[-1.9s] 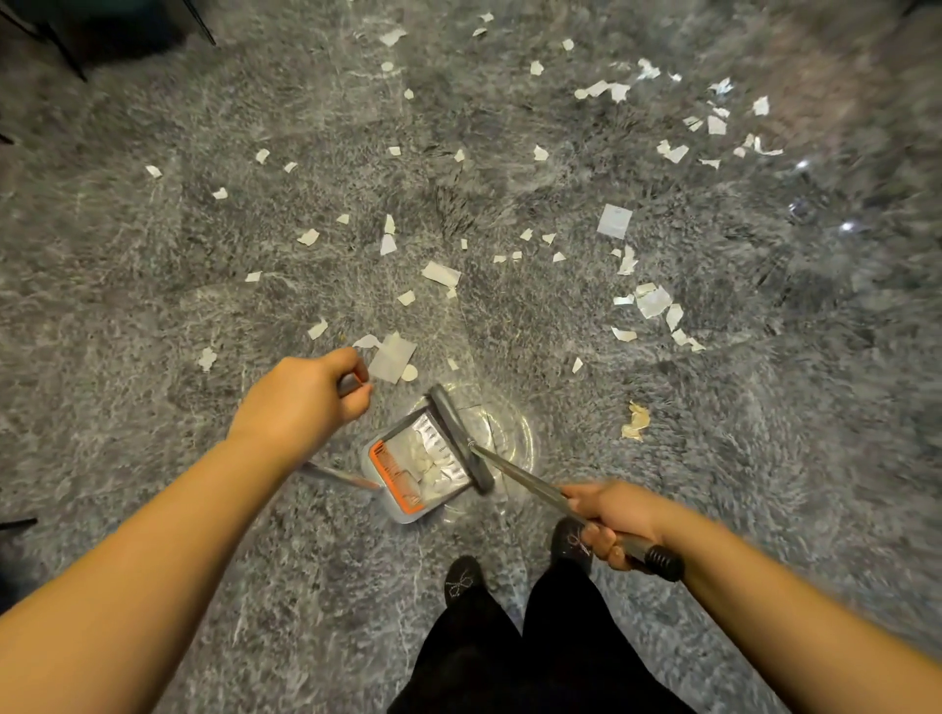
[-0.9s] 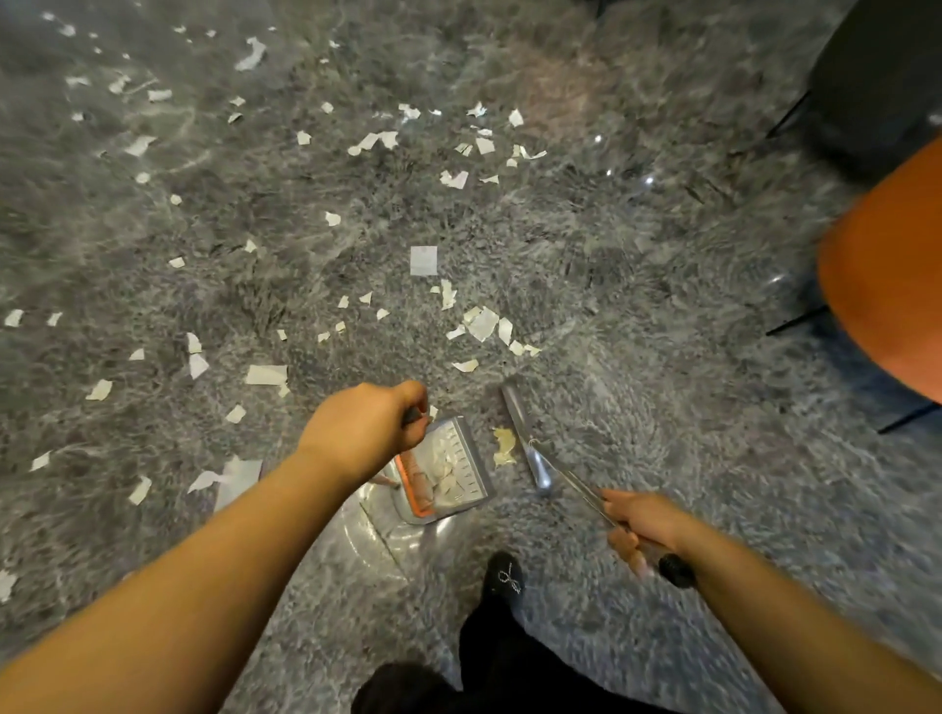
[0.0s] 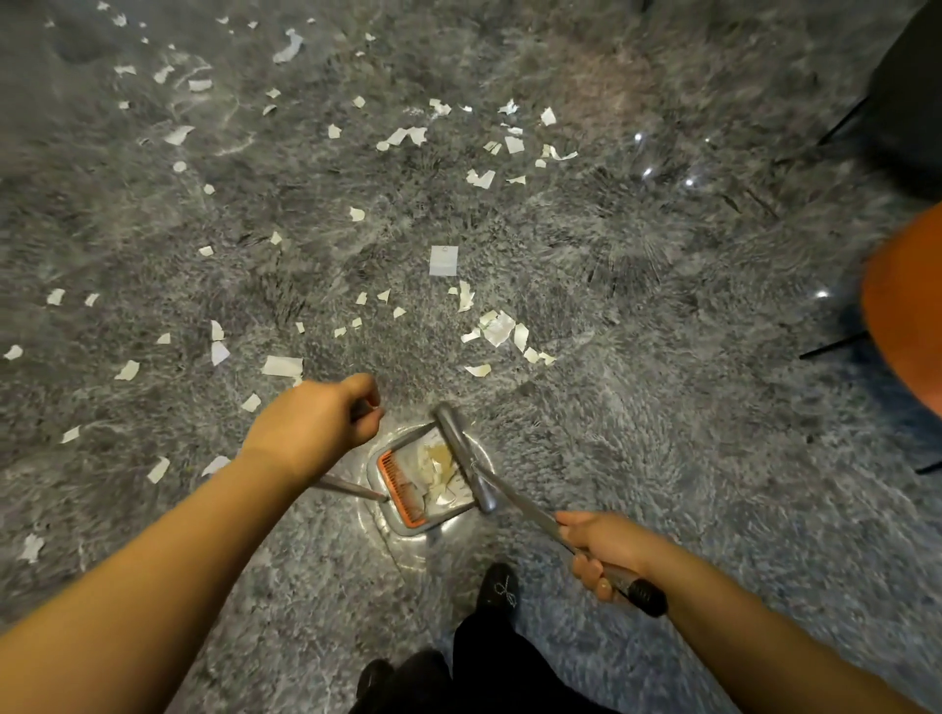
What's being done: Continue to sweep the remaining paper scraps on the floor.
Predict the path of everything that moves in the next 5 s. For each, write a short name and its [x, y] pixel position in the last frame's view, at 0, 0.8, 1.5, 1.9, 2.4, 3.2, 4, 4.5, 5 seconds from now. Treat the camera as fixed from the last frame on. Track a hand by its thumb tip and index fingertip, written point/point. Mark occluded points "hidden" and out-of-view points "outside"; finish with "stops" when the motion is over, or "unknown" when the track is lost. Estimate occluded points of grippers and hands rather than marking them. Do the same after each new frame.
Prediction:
gray and orange long-handled dustpan: [424, 477] [357, 426] [336, 404] [385, 319] [448, 241] [422, 231] [387, 239] [381, 199] [381, 164]
gray broom: [518, 504] [462, 453] [461, 432] [527, 340] [584, 250] [482, 283] [482, 264] [488, 193] [482, 153]
tan crumpled paper scrap: [439, 461] [411, 446] [405, 430] [421, 379] [436, 366] [435, 374] [418, 365] [402, 347] [403, 341]
wrinkled white paper scrap: [499, 328] [499, 328] [499, 328] [499, 328] [499, 328] [423, 360] hidden hidden hidden
left hand: [380, 409]/[368, 405] [301, 348]/[291, 344] [285, 343]/[275, 338] [347, 268]/[339, 263] [414, 190]/[405, 188] [399, 190]/[390, 189] [344, 196]/[335, 196] [338, 163]/[329, 160] [345, 140]/[335, 137]
right hand: [569, 529]/[552, 514] [489, 483]/[480, 469] [498, 451]/[493, 441] [558, 355]/[553, 352] [608, 270]/[593, 262] [514, 290]/[505, 295] [509, 264]/[504, 268] [518, 189]/[509, 199] [505, 151]/[495, 160]

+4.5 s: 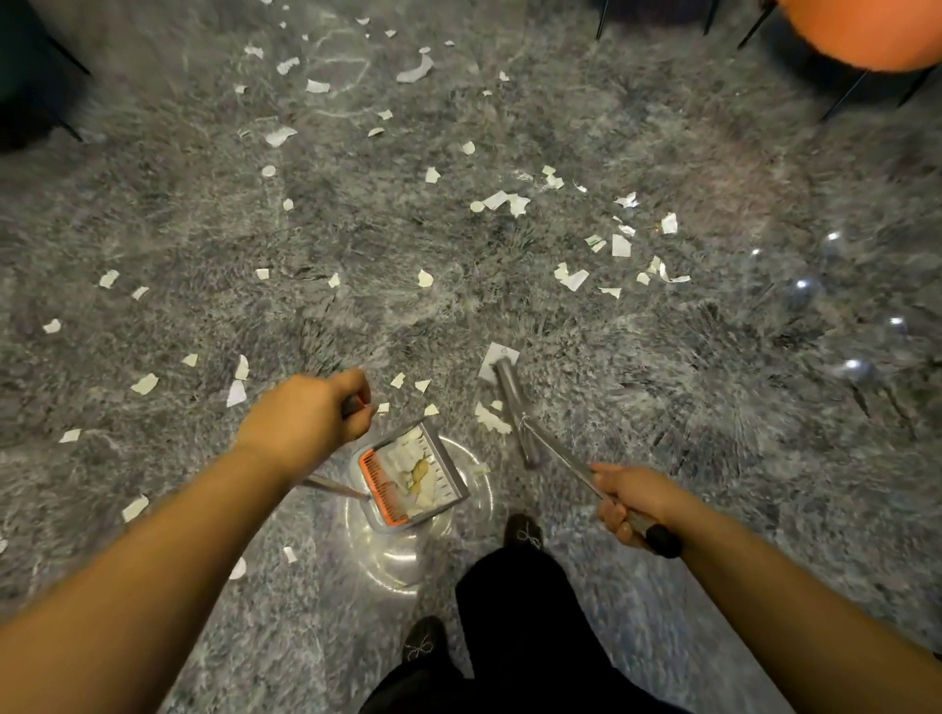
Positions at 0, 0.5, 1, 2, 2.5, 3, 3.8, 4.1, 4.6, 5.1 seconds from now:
gray and orange long-handled dustpan: [409, 476] [428, 410] [419, 432] [320, 557] [273, 490] [273, 436] [252, 476] [241, 528] [250, 607] [264, 612]
gray broom: [562, 453] [574, 368] [523, 441] [454, 537] [445, 405] [425, 351] [365, 444] [375, 476] [421, 509] [392, 562]
tan crumpled paper scrap: [418, 474] [437, 410] [426, 433] [328, 545] [276, 480] [276, 428] [254, 466] [247, 511] [255, 599] [271, 600]
white square paper: [497, 361] [497, 361] [465, 407] hidden hidden hidden hidden hidden hidden hidden
jagged white paper strip: [492, 420] [492, 420] [469, 437] hidden hidden hidden hidden hidden hidden hidden
left hand: [369, 407]/[359, 403] [394, 363]/[382, 354] [388, 395]/[378, 387] [251, 472]/[236, 477] [188, 427]/[173, 432] [191, 390]/[176, 392] [183, 450]/[170, 453] [165, 483]/[151, 490] [174, 561]/[159, 561] [211, 566]/[198, 566]
right hand: [602, 479]/[587, 467] [604, 381]/[587, 381] [563, 466]/[549, 458] [503, 552]/[481, 543] [479, 404]/[467, 406] [443, 347]/[439, 356] [394, 438]/[386, 437] [416, 463]/[396, 461] [460, 513]/[444, 503] [429, 574]/[410, 574]

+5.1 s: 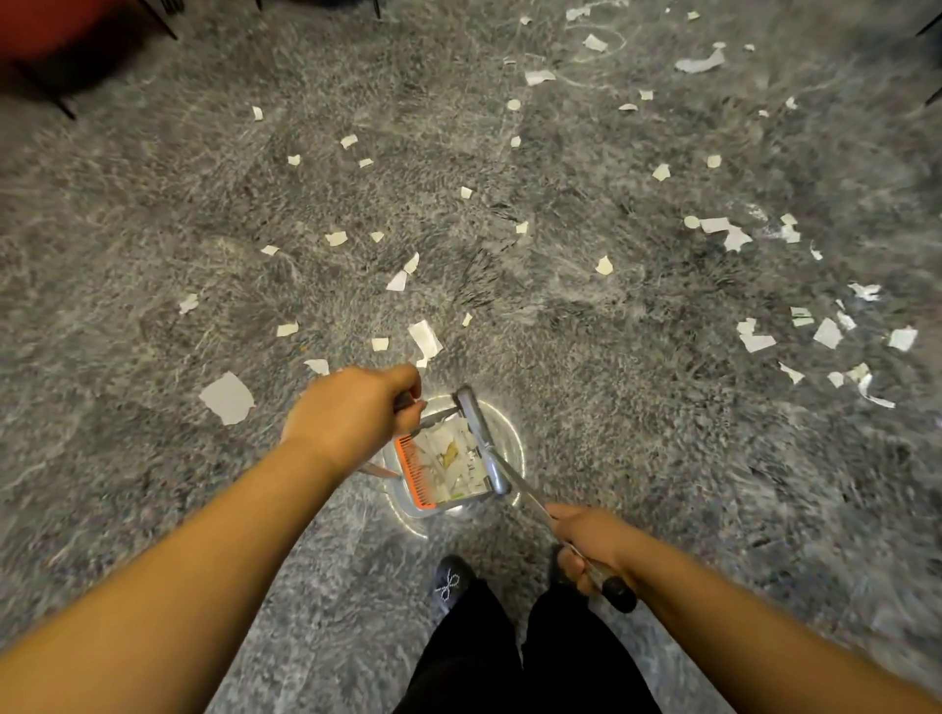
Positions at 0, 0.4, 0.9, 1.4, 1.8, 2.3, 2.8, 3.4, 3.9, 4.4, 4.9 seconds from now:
gray and orange long-handled dustpan: [440, 461] [408, 480] [280, 523] [167, 538] [146, 472] [116, 461] [85, 514] [67, 569] [89, 683] outside outside
gray broom: [524, 489] [507, 495] [426, 459] [376, 409] [326, 349] [285, 362] [264, 473] [257, 508] [310, 522] [316, 605] outside
tan crumpled paper scrap: [449, 455] [416, 472] [285, 514] [171, 529] [151, 461] [121, 452] hidden hidden hidden hidden hidden
translucent rectangular paper: hidden hidden [315, 395] [315, 395] [315, 395] [301, 401] [262, 492] [247, 500] [308, 509] [311, 552] hidden
left hand: [420, 399]/[409, 394] [362, 423]/[352, 418] [169, 488]/[160, 483] [60, 515]/[37, 527] [53, 446]/[42, 446] [26, 456]/[10, 459] [7, 472]/outside outside outside [14, 692]/[1, 694] outside
right hand: [557, 520]/[533, 509] [555, 527]/[532, 501] [474, 477]/[462, 455] [408, 409]/[399, 400] [353, 347]/[347, 344] [314, 361]/[313, 363] [294, 475]/[292, 461] [290, 512]/[284, 498] [345, 528]/[336, 508] [347, 615]/[339, 588] outside/[293, 686]

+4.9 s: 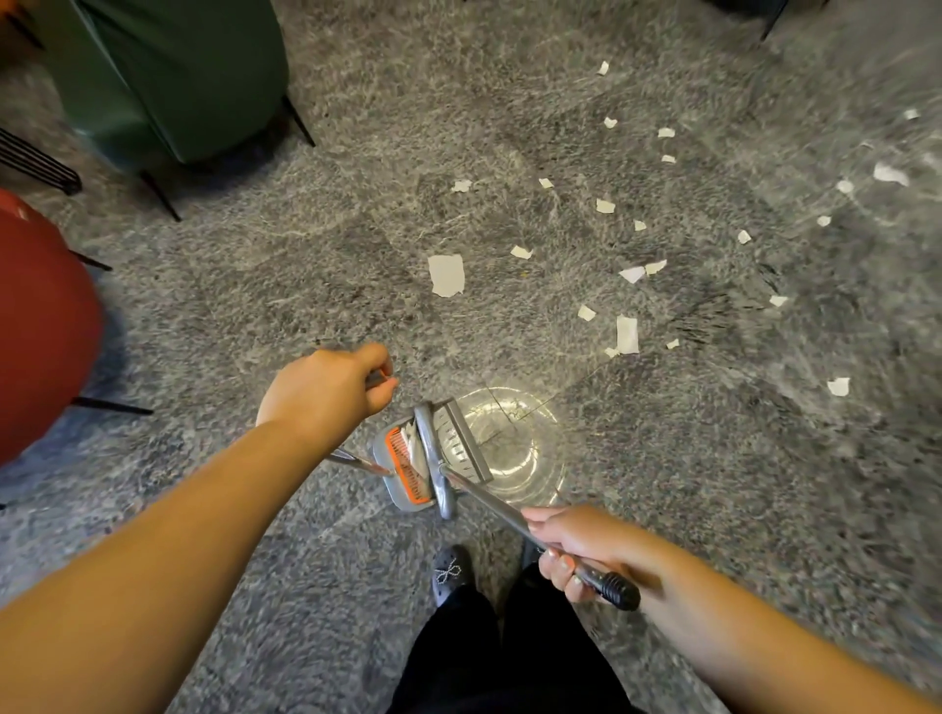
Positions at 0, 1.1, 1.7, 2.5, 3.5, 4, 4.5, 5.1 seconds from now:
gray and orange long-handled dustpan: [422, 459] [424, 387] [394, 364] [383, 330] [353, 246] [378, 128] [371, 99] [334, 78]
gray broom: [497, 506] [526, 464] [501, 475] [502, 464] [523, 265] [505, 158] [461, 173] [424, 144]
large torn pale paper: [446, 275] [446, 275] [446, 275] [446, 275] [446, 275] [446, 275] [421, 286] [409, 268]
left hand: [391, 376]/[381, 373] [325, 305]/[312, 315] [316, 307]/[301, 317] [305, 295]/[289, 302] [285, 184]/[269, 187] [343, 60]/[334, 57] [352, 22]/[343, 24] [298, 28]/[288, 25]
right hand: [534, 530]/[518, 503] [562, 494]/[551, 468] [547, 499]/[527, 474] [551, 492]/[530, 464] [551, 282]/[546, 272] [523, 171]/[522, 180] [482, 179]/[479, 186] [446, 157]/[437, 150]

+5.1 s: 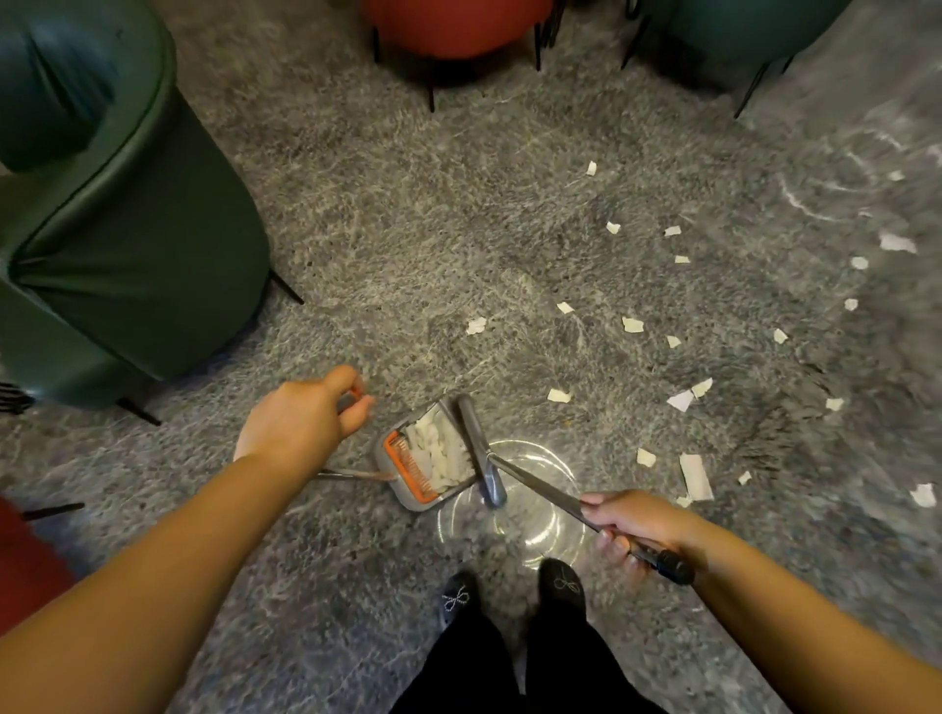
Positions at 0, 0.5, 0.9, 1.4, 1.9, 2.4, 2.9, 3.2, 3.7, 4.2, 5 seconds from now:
gray and orange long-handled dustpan: [428, 455] [447, 352] [460, 248] [474, 192] [441, 183] [411, 177] [412, 167] [405, 164] [423, 148] [510, 90] [560, 45]
gray broom: [545, 489] [588, 395] [619, 287] [617, 226] [523, 242] [481, 236] [499, 233] [472, 235] [503, 201] [602, 146] [602, 114]
small ragged paper scrap: [475, 325] [475, 325] [475, 325] [475, 325] [474, 205] hidden hidden hidden hidden hidden hidden
left hand: [369, 398]/[354, 394] [380, 292]/[367, 287] [414, 180]/[405, 178] [446, 115]/[437, 111] [422, 106]/[414, 104] [404, 105]/[396, 103] [405, 101]/[398, 98] [404, 95]/[399, 95] [406, 83]/[399, 81] [498, 40]/[491, 38] outside
right hand: [583, 511]/[570, 505] [621, 421]/[609, 413] [646, 301]/[636, 301] [638, 242]/[631, 240] [545, 258]/[534, 256] [511, 243]/[500, 247] [517, 247]/[508, 250] [498, 248]/[486, 247] [530, 214]/[523, 213] [622, 164]/[615, 153] [624, 127]/[619, 123]

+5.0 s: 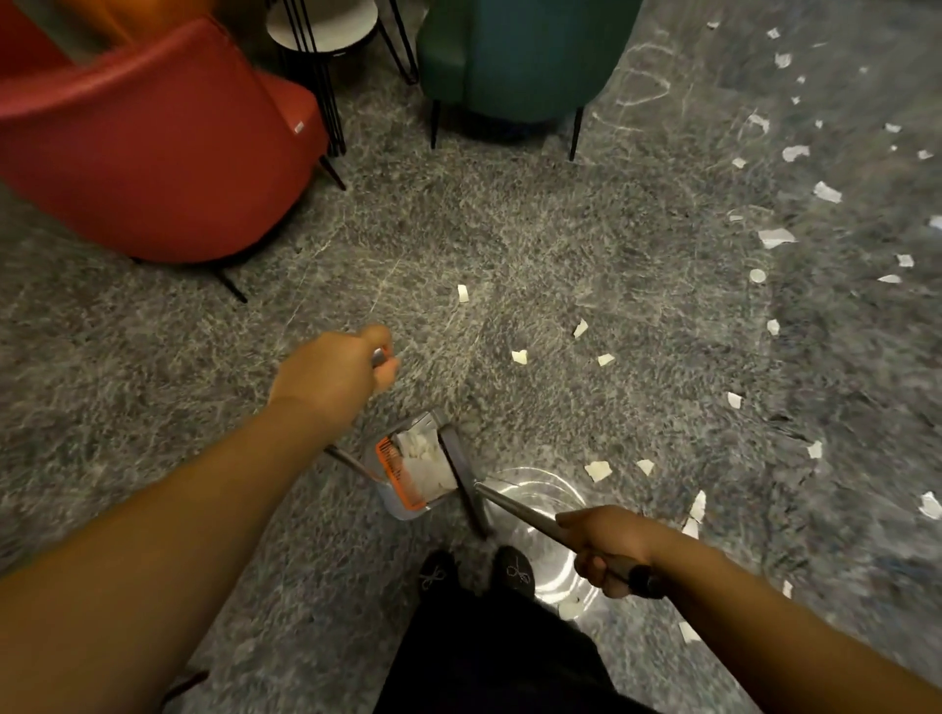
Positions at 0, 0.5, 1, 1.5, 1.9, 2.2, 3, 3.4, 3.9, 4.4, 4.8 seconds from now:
gray and orange long-handled dustpan: [417, 465] [425, 366] [495, 271] [557, 226] [552, 224] [529, 225] [462, 211] [462, 209] [440, 198] [397, 147] [405, 117]
gray broom: [524, 512] [542, 419] [643, 324] [687, 285] [619, 298] [572, 299] [580, 290] [537, 284] [501, 255] [500, 197] [495, 179]
left hand: [385, 356]/[378, 354] [393, 290]/[376, 289] [479, 195]/[471, 191] [540, 163]/[534, 157] [537, 159]/[528, 153] [522, 160]/[515, 155] [459, 154]/[451, 147] [459, 150]/[453, 145] [431, 141]/[424, 136] [386, 91]/[379, 88] [397, 62]/[388, 60]
right hand: [567, 531]/[560, 535] [580, 457]/[561, 443] [669, 346]/[657, 350] [704, 303]/[701, 301] [644, 321]/[638, 324] [605, 314]/[590, 323] [597, 312]/[588, 320] [551, 311]/[540, 305] [521, 287]/[510, 271] [520, 222]/[507, 210] [514, 197]/[509, 194]

